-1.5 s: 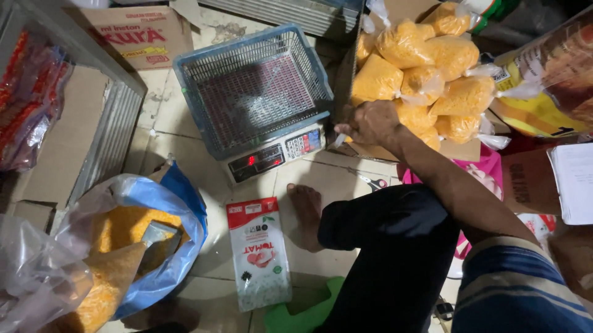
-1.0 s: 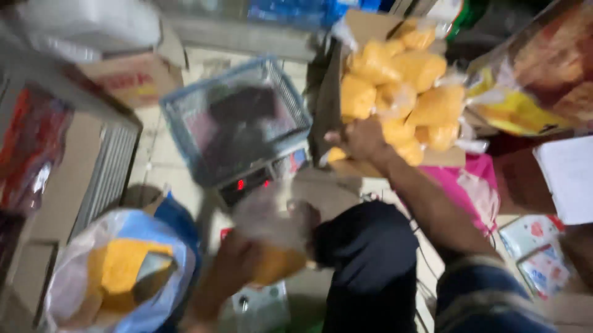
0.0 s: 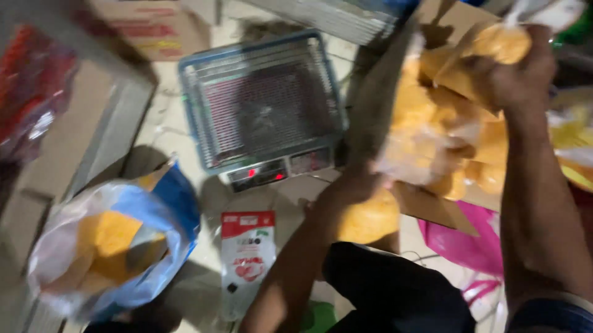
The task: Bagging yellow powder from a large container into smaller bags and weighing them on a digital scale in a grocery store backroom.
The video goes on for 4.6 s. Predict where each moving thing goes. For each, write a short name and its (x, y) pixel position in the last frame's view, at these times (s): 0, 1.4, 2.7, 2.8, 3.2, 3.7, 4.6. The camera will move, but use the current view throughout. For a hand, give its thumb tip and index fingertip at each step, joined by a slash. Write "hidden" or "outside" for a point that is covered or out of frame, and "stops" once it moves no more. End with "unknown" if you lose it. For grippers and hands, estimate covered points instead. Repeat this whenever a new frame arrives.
small clear bag of yellow powder: (372, 208) (398, 226) (208, 263) (202, 255) (179, 263) (177, 263) (211, 130)
large tied bag of yellow powder: hidden (477, 198) (452, 240) (455, 240) (484, 244) (557, 108) (538, 146)
left hand: (386, 183)/(391, 173) (421, 205)/(415, 207) (166, 225)/(176, 236) (161, 220)/(166, 229) (143, 236)/(154, 239) (136, 241)/(146, 241) (204, 97)/(203, 78)
right hand: (475, 66)/(517, 33) (471, 202)/(484, 176) (425, 247)/(476, 247) (428, 249)/(480, 248) (487, 263)/(490, 245) (523, 138)/(577, 123) (322, 208)/(331, 153)

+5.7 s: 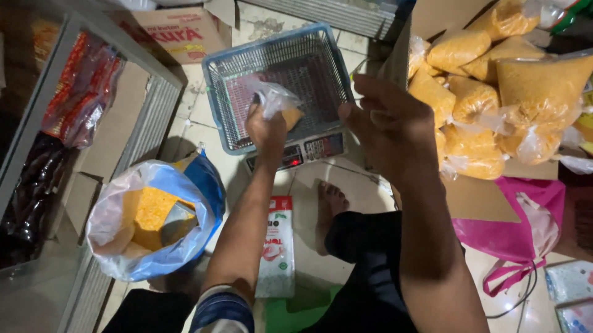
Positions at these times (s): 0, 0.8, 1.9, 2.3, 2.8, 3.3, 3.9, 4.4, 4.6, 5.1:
small clear bag of yellow powder: (281, 107) (273, 118) (273, 118) (280, 103) stops
metal scoop: (178, 222) (178, 222) (178, 222) (178, 222) (178, 222) (178, 222) (178, 222) (159, 224) (190, 211) (153, 207)
left hand: (275, 108)/(274, 100) (189, 142)/(143, 116) (256, 90)/(239, 91) (268, 110)/(255, 92) (240, 97)/(244, 111) (45, 200)/(38, 214) outside outside outside outside
right hand: (345, 114)/(359, 84) (348, 114)/(353, 95) (294, 88)/(305, 70) (298, 73)/(297, 66) (296, 73)/(287, 51) (308, 53)/(305, 28) (261, 109)/(249, 97) (154, 209)/(141, 191) (186, 196)/(188, 193) (151, 198)/(146, 198)

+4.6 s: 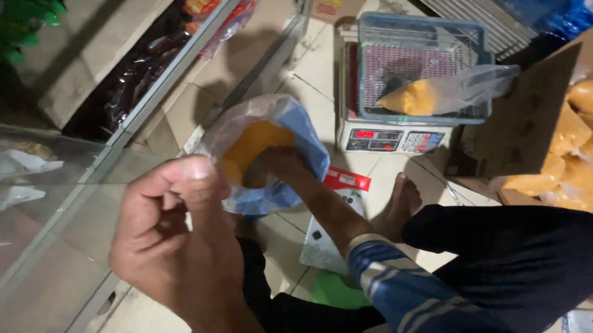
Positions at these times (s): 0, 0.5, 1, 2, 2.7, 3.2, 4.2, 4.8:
metal scoop: (258, 170) (251, 155) (263, 155) (551, 105) (521, 100) (525, 95) (537, 91) (529, 93)
left hand: (199, 166)/(194, 168) (179, 166)/(178, 166) (152, 173)/(154, 175) (159, 178)/(172, 190) (167, 177)/(174, 189) (165, 175)/(176, 185) (161, 174)/(172, 183) (164, 174)/(174, 176)
right hand: (264, 155)/(265, 152) (259, 146)/(252, 144) (281, 157)/(283, 149) (582, 125)/outside (570, 109)/(590, 97) (573, 99)/outside (584, 97)/outside (574, 96)/outside

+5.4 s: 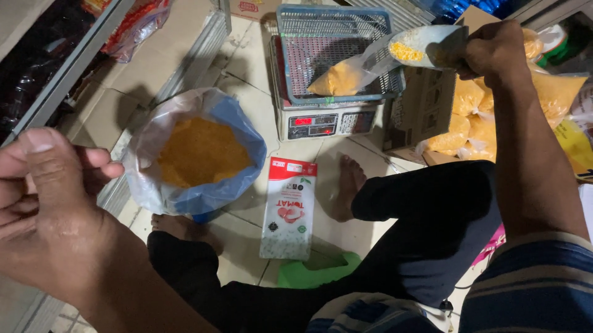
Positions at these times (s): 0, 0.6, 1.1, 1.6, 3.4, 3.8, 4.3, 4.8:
small clear bag of yellow powder: (345, 77) (345, 77) (345, 77) (345, 77) (305, 207) (312, 199) (373, 197) (343, 219)
metal scoop: (426, 47) (292, 98) (224, 159) stops
left hand: (35, 135)/(52, 137) (43, 130)/(53, 143) (6, 139)/(58, 165) (238, 118)/(199, 80) (298, 216)/(288, 202) (304, 207)/(283, 199) (318, 209)/(325, 199) (272, 212)/(279, 220)
right hand: (458, 52)/(461, 48) (318, 101)/(322, 94) (278, 127)/(273, 122) (424, 74)/(435, 30) (296, 221)/(288, 192) (299, 198)/(299, 190) (315, 172)/(312, 179) (319, 187)/(287, 208)

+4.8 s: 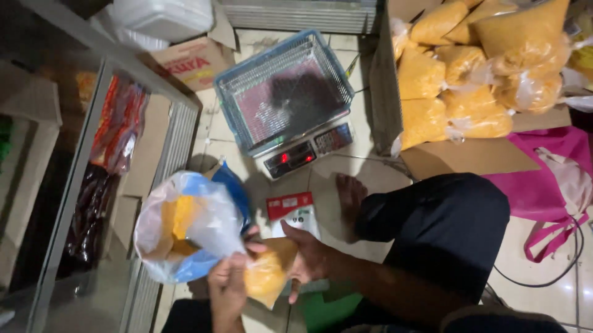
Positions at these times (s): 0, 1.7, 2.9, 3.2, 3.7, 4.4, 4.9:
small clear bag of yellow powder: (261, 266) (272, 264) outside outside (213, 277) (261, 290) (277, 231)
left hand: (242, 260)/(253, 264) (252, 276)/(243, 276) outside/(247, 328) outside (215, 312)/(219, 296) (242, 263)/(249, 262) (268, 233)/(272, 220)
right hand: (285, 220)/(260, 250) outside (269, 332)/(288, 330) outside outside (254, 256)/(259, 252) (270, 233)/(269, 229)

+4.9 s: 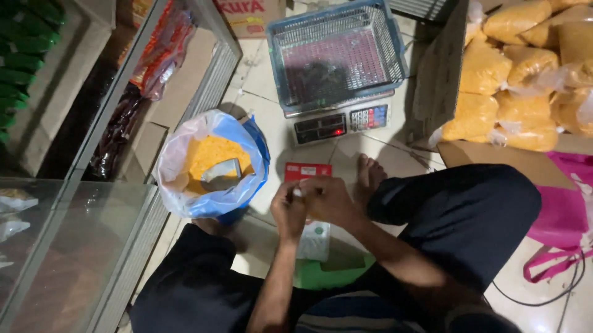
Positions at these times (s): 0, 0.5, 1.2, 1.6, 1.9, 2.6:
small clear bag of yellow powder: (306, 194) (322, 199) (299, 195) (299, 194) (301, 196) (303, 190)
left hand: (295, 195)/(302, 183) (292, 206)/(292, 199) (300, 200)/(298, 188) (300, 199)/(295, 189) (303, 201)/(295, 192) (298, 192)/(299, 195)
right hand: (300, 194)/(300, 190) (297, 208)/(288, 199) (303, 196)/(303, 185) (302, 194)/(308, 184) (305, 196)/(305, 195) (306, 196)/(305, 195)

